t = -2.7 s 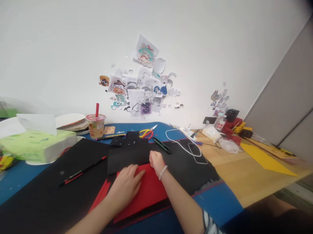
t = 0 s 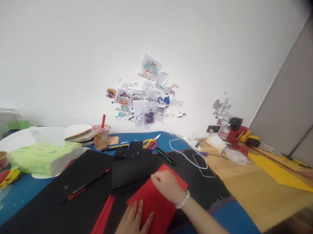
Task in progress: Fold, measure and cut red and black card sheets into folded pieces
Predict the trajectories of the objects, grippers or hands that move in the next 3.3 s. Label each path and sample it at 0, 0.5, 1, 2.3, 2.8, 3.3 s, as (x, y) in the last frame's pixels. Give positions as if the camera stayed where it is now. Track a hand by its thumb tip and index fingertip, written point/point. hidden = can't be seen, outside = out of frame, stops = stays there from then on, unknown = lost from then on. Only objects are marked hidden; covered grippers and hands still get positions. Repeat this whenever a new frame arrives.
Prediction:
folded red card sheet: (157, 200) (157, 203) (165, 204) (157, 189) (146, 176) (143, 176)
folded black card sheet: (134, 171) (134, 171) (134, 171) (131, 131) (117, 148) (117, 148)
right hand: (153, 175)/(162, 185) (153, 171)/(155, 167) unknown

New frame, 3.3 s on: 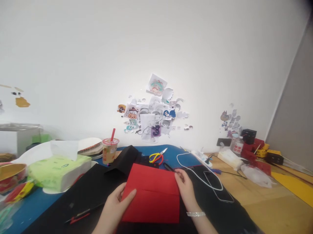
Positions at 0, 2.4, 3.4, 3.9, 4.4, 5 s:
folded red card sheet: (152, 194) (166, 217) (162, 226) (164, 224) (165, 227) (164, 219)
left hand: (138, 188)/(137, 184) outside/(174, 232) outside outside outside outside
right hand: (176, 173)/(173, 172) (176, 187)/(172, 190) (170, 214)/(167, 214) outside outside outside

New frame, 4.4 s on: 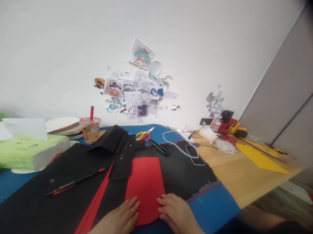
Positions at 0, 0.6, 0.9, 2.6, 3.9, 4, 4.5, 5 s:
folded red card sheet: (146, 189) (145, 183) (145, 182) (149, 192) (150, 195) (150, 195) (150, 195) (147, 186)
left hand: (131, 223)/(142, 216) (138, 223)/(142, 213) (135, 215)/(139, 209) (143, 223)/(150, 209) (158, 225)/(159, 192) (149, 233)/(155, 204) (148, 233)/(159, 205) (140, 214)/(143, 199)
right hand: (159, 214)/(155, 212) (161, 199)/(159, 204) (161, 195)/(163, 205) (152, 172)/(155, 162) (158, 166)/(153, 167) (157, 167)/(153, 168) (157, 167)/(153, 168) (165, 154)/(161, 156)

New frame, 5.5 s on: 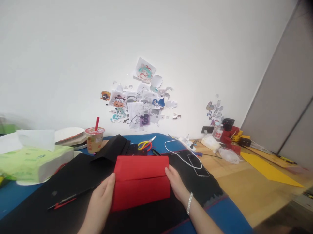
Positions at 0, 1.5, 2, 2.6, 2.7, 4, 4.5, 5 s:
folded red card sheet: (141, 181) hidden (146, 202) (146, 199) (150, 199) (154, 194) (154, 194) (156, 190)
grey triangle ruler: hidden hidden hidden hidden hidden (135, 162) (136, 156) (164, 155)
long black plastic template: (126, 169) (126, 169) (127, 168) (130, 155) stops
dark green utility knife: (156, 153) (157, 156) (160, 156) (166, 152) stops
right hand: (165, 168)/(160, 164) (160, 163)/(157, 158) (166, 162)/(162, 156) (145, 193)/(145, 185) (145, 191)/(146, 186) unknown

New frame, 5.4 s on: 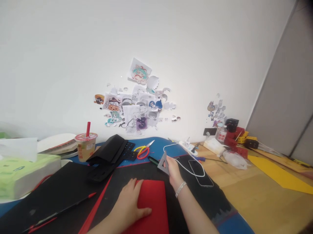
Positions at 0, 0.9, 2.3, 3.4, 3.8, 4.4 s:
folded red card sheet: (149, 207) (135, 197) (122, 199) (123, 199) (121, 199) (113, 208)
grey triangle ruler: (164, 163) (149, 178) (141, 181) (143, 180) (133, 180) (112, 180)
left hand: (148, 210)/(141, 181) (127, 165)/(121, 153) (120, 187)/(125, 180) (121, 187)/(123, 182) (120, 188)/(124, 182) (103, 186)/(117, 174)
right hand: (166, 154)/(163, 160) (148, 169)/(146, 172) (146, 168)/(142, 173) (148, 169)/(148, 177) (143, 174)/(145, 185) (121, 174)/(123, 184)

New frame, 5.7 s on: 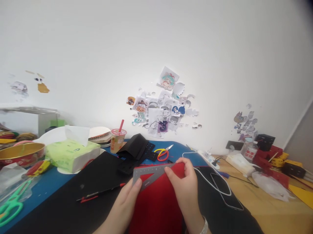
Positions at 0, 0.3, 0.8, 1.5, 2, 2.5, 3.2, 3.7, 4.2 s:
grey triangle ruler: (148, 175) (147, 175) (147, 176) (145, 179) (145, 179) (145, 178) (144, 179) (143, 181) (142, 182)
left hand: (142, 175)/(150, 169) (143, 176)/(151, 169) (141, 176)/(148, 172) (142, 179)/(148, 175) (143, 180)/(151, 177) (143, 178)/(150, 177) (143, 179)/(150, 180) (141, 181)/(148, 181) (140, 183)/(146, 180)
right hand: (167, 167)/(175, 164) (167, 169)/(175, 164) (168, 169)/(175, 164) (166, 171)/(175, 166) (166, 170)/(175, 166) (167, 170)/(174, 166) (171, 168)/(174, 168) (170, 172)/(176, 169) (171, 173)/(172, 171)

